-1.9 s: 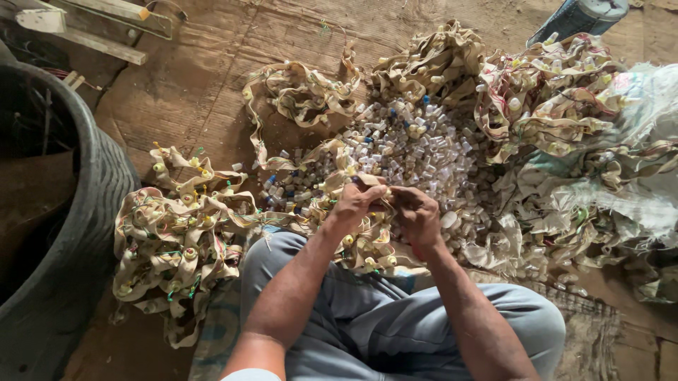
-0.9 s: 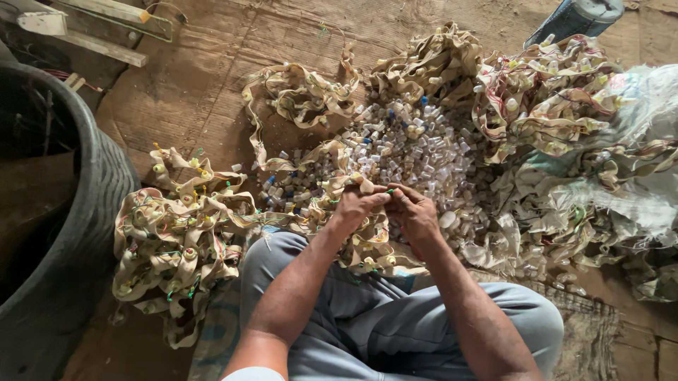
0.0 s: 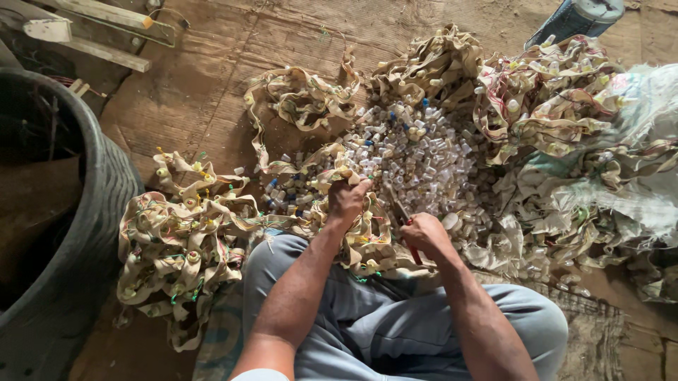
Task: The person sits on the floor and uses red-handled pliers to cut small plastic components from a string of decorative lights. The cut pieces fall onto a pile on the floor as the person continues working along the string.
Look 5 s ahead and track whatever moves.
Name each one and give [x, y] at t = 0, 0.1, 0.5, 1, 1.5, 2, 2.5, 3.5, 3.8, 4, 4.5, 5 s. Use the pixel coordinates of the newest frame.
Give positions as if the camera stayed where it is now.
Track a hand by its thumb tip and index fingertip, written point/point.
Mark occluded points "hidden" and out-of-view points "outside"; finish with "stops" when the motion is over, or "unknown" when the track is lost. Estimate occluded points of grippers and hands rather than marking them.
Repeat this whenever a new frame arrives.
red-handled pliers: [404, 219] [406, 210] [386, 207] [385, 211] [385, 207] [411, 208] [409, 230] [409, 230] [406, 224] [405, 224] [395, 208] [386, 204]
left hand: [368, 181]/[367, 184] [362, 179]/[362, 187] [359, 182]/[359, 180] [364, 178]/[353, 189] [367, 181]/[351, 191] [366, 187]/[356, 199] [380, 207]/[372, 209] [380, 191]/[371, 192] [372, 187]/[370, 188] [365, 178]/[366, 180] [355, 173]/[357, 176] [346, 167]/[350, 166]
right hand: [408, 232]/[413, 240] [403, 220]/[408, 232] [389, 229]/[394, 231] [385, 229]/[389, 232] [379, 226]/[385, 230] [400, 208]/[402, 211] [400, 200]/[406, 186] [402, 198]/[398, 189] [401, 226]/[419, 218] [408, 223]/[415, 215] [393, 222]/[400, 230] [384, 224]/[391, 227]

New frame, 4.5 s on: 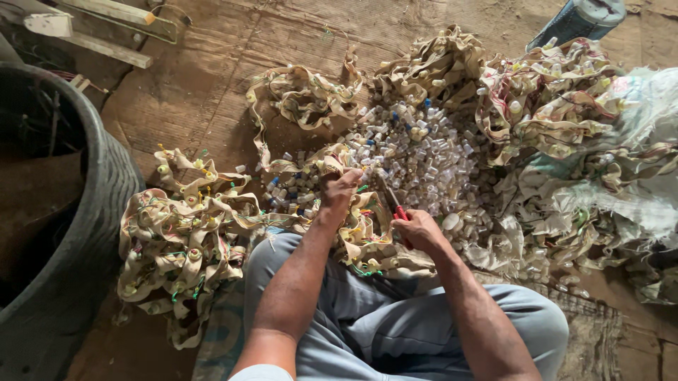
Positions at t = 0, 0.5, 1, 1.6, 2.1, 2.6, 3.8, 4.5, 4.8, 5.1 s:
red-handled pliers: [397, 208] [388, 204] [386, 206] [386, 208] [385, 204] [404, 197] [411, 237] [411, 237] [404, 230] [407, 213]
beige string of decorative lights: [357, 208] [357, 208] [356, 208] [356, 209] [357, 210] [359, 210] [373, 218] [373, 218] [364, 213] [361, 210]
left hand: [358, 172]/[359, 176] [349, 167]/[353, 166] [352, 166]/[356, 164] [356, 170]/[360, 170] [355, 172]/[357, 171] [353, 170]/[360, 170] [397, 203]/[399, 199] [392, 196]/[392, 200] [372, 182]/[372, 183] [366, 176]/[359, 174]
right hand: [394, 222]/[401, 230] [386, 224]/[393, 227] [387, 226]/[386, 223] [388, 227]/[383, 227] [385, 221]/[387, 216] [400, 209]/[396, 213] [402, 200]/[397, 202] [415, 187]/[408, 187] [400, 232]/[418, 219] [399, 219]/[399, 230]

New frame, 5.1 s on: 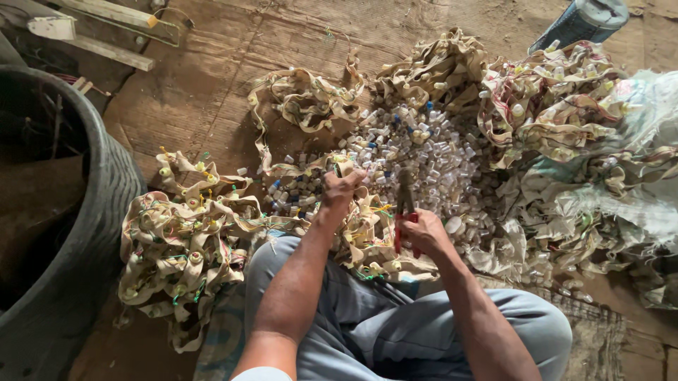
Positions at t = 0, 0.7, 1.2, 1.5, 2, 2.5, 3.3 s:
red-handled pliers: [406, 213] [389, 212] [390, 214] [389, 214] [387, 206] [401, 211] [411, 245]
beige string of decorative lights: [360, 210] [357, 210] [359, 211] [358, 211] [359, 210] [365, 214] [377, 216]
left hand: [365, 176]/[359, 173] [364, 178]/[359, 176] [361, 177]/[362, 179] [350, 189]/[363, 183] [365, 176]/[366, 177] [377, 187]/[373, 194] [381, 186]/[390, 194]
right hand: [398, 219]/[399, 229] [396, 232]/[396, 229] [391, 228]/[398, 229] [390, 227]/[398, 230] [383, 222]/[383, 231] [395, 226]/[407, 225] [395, 205]/[391, 200]

